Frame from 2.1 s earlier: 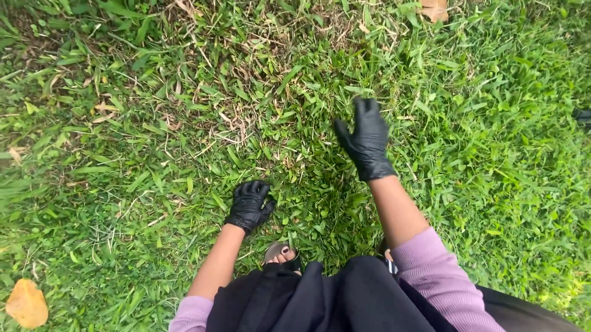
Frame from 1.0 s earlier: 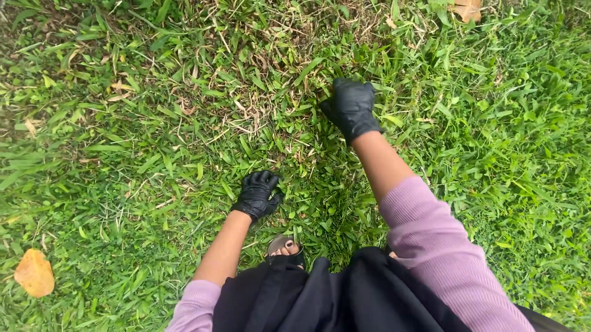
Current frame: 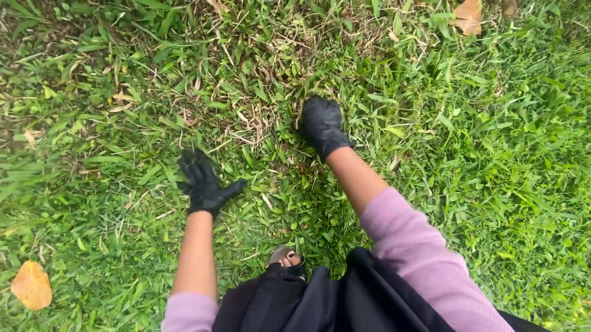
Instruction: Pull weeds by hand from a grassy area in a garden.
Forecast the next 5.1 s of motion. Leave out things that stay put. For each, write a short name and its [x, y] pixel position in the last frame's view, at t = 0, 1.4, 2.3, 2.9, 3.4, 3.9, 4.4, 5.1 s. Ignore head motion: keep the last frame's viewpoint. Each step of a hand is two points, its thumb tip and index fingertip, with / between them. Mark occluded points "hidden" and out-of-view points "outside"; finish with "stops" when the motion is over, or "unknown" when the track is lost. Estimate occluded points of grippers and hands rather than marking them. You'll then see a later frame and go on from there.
left hand: [247, 184]/[196, 147] [247, 177]/[200, 141] [290, 154]/[291, 131] [306, 175]/[300, 149] [283, 182]/[270, 181] [280, 189]/[266, 183] [280, 191]/[268, 179] [282, 192]/[272, 172]
right hand: [297, 121]/[308, 110] [343, 168]/[366, 159] [383, 134]/[383, 141] [361, 165]/[370, 164] [356, 151]/[360, 151] [385, 167]/[385, 169] [382, 140]/[396, 123] [365, 182]/[367, 179]

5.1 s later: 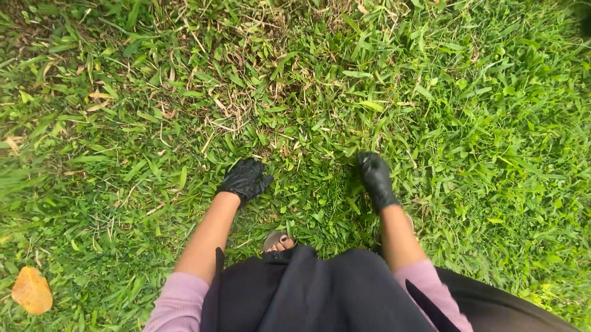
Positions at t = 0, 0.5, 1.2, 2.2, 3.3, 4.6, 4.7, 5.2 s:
left hand: [273, 180]/[261, 162] [274, 178]/[263, 161] [273, 180]/[262, 169] [270, 176]/[260, 161] [268, 180]/[261, 169] [274, 191]/[255, 189] [275, 186]/[264, 192] [265, 201]/[266, 200]
right hand: [354, 160]/[356, 157] [322, 138]/[345, 114] [336, 165]/[334, 165] [321, 176]/[328, 179] [287, 182]/[302, 176] [303, 177]/[296, 174] [286, 181]/[283, 177] [279, 188]/[281, 181]

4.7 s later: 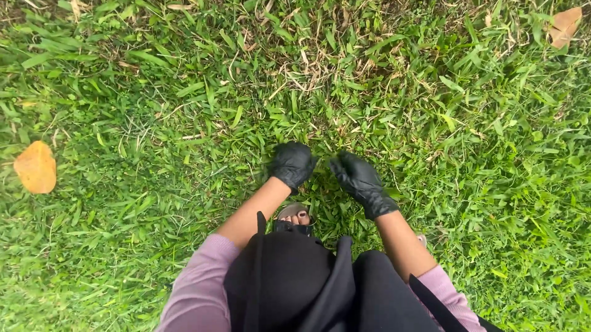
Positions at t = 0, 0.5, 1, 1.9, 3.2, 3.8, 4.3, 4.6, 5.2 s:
left hand: [316, 158]/[302, 159] [302, 169]/[302, 168] [272, 132]/[241, 115] [257, 134]/[246, 136] [266, 148]/[257, 150] [280, 152]/[279, 157] [291, 135]/[280, 138] [328, 133]/[318, 125] [337, 143]/[327, 136]
right hand: [336, 160]/[333, 155] [326, 164]/[328, 157] [326, 166]/[332, 160] [331, 166]/[332, 161] [293, 156]/[291, 151] [287, 113]/[302, 107] [415, 90]/[407, 99] [380, 100]/[397, 106] [424, 119]/[420, 111]

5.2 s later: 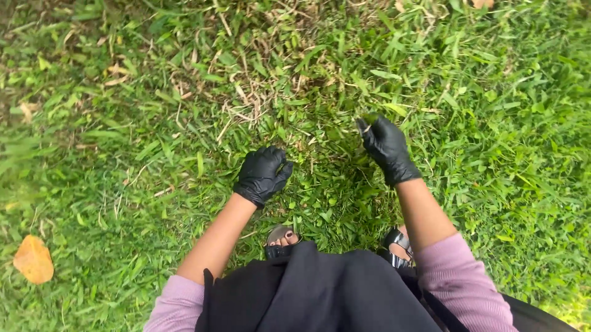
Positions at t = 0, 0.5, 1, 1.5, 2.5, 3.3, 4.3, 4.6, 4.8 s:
small tuft of weeds: [364, 129] [372, 150] [438, 125] [410, 116] hidden hidden hidden hidden hidden
left hand: [291, 165]/[282, 161] [331, 154]/[326, 140] [414, 148]/[433, 119] [399, 126]/[397, 110] [368, 109]/[368, 109] [350, 132]/[323, 140] [379, 155]/[362, 155] [379, 156]/[359, 157] [376, 156]/[357, 157]
right hand: [364, 122]/[362, 114] [374, 155]/[380, 160] [433, 143]/[437, 139] [416, 129]/[418, 128] [458, 157]/[443, 155] [429, 162]/[435, 142] [424, 158]/[432, 163] [423, 149]/[424, 147] [424, 147]/[426, 146]

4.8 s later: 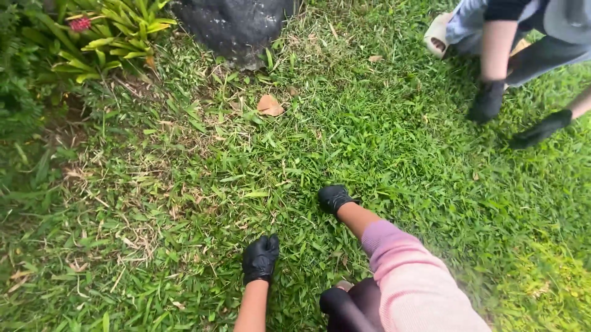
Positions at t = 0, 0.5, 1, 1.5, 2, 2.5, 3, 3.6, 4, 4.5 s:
left hand: [278, 236]/[270, 245] [276, 238]/[271, 239] [261, 245]/[265, 250] [230, 260]/[218, 252] [252, 248]/[246, 238] [246, 246]/[242, 236] [250, 253]/[247, 246] [263, 263]/[263, 256] [264, 263]/[262, 256] [268, 273]/[267, 275]
right hand: [323, 203]/[325, 201] [319, 204]/[321, 202] [277, 225]/[283, 226] [286, 190]/[285, 193] [317, 221]/[322, 214] [320, 219]/[324, 218] [263, 227]/[249, 207] [298, 236]/[313, 233] [240, 220]/[249, 208] [284, 252]/[288, 251]

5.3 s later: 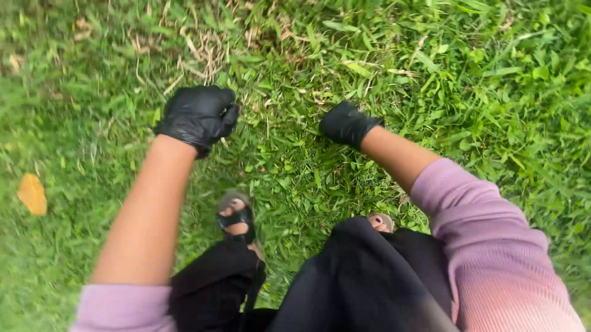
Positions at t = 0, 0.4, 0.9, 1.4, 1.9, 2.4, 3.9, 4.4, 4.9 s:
left hand: [234, 111]/[228, 106] [188, 117]/[181, 114] [219, 112]/[221, 111] [284, 134]/[282, 128] [248, 121]/[257, 115] [208, 124]/[213, 122] [188, 154]/[177, 140] [184, 154]/[181, 155] [205, 160]/[200, 151]
right hand: [328, 133]/[336, 129] [328, 61]/[341, 66] [289, 164]/[303, 150] [317, 171]/[323, 170] [290, 109]/[304, 85] [247, 150]/[254, 144] [240, 48]/[249, 38] [223, 150]/[230, 145] [208, 144]/[217, 121]

